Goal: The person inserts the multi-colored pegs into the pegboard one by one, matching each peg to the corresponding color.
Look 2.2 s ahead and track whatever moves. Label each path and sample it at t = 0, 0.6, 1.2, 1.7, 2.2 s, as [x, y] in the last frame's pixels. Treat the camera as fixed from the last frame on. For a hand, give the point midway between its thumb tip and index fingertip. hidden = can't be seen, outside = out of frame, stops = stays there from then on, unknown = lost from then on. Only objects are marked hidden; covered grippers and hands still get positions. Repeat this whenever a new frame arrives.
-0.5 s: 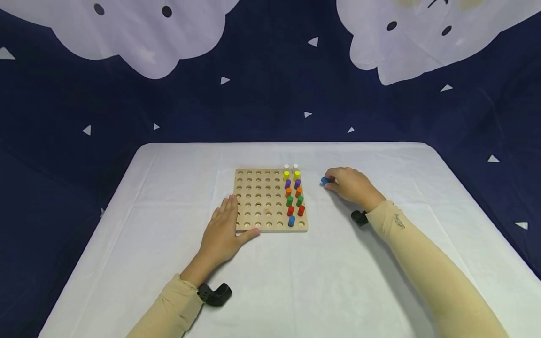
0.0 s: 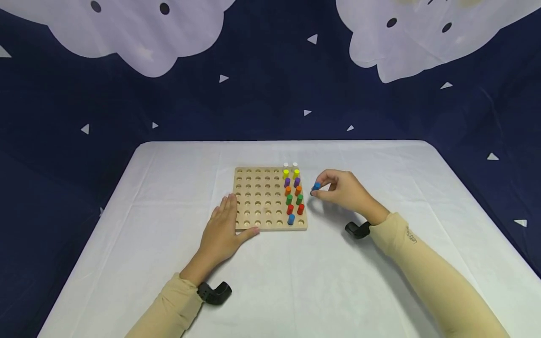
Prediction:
blue wooden peg: [316, 188] [309, 206] [302, 216] stops
right hand: [316, 192] [308, 213] [302, 223] stops

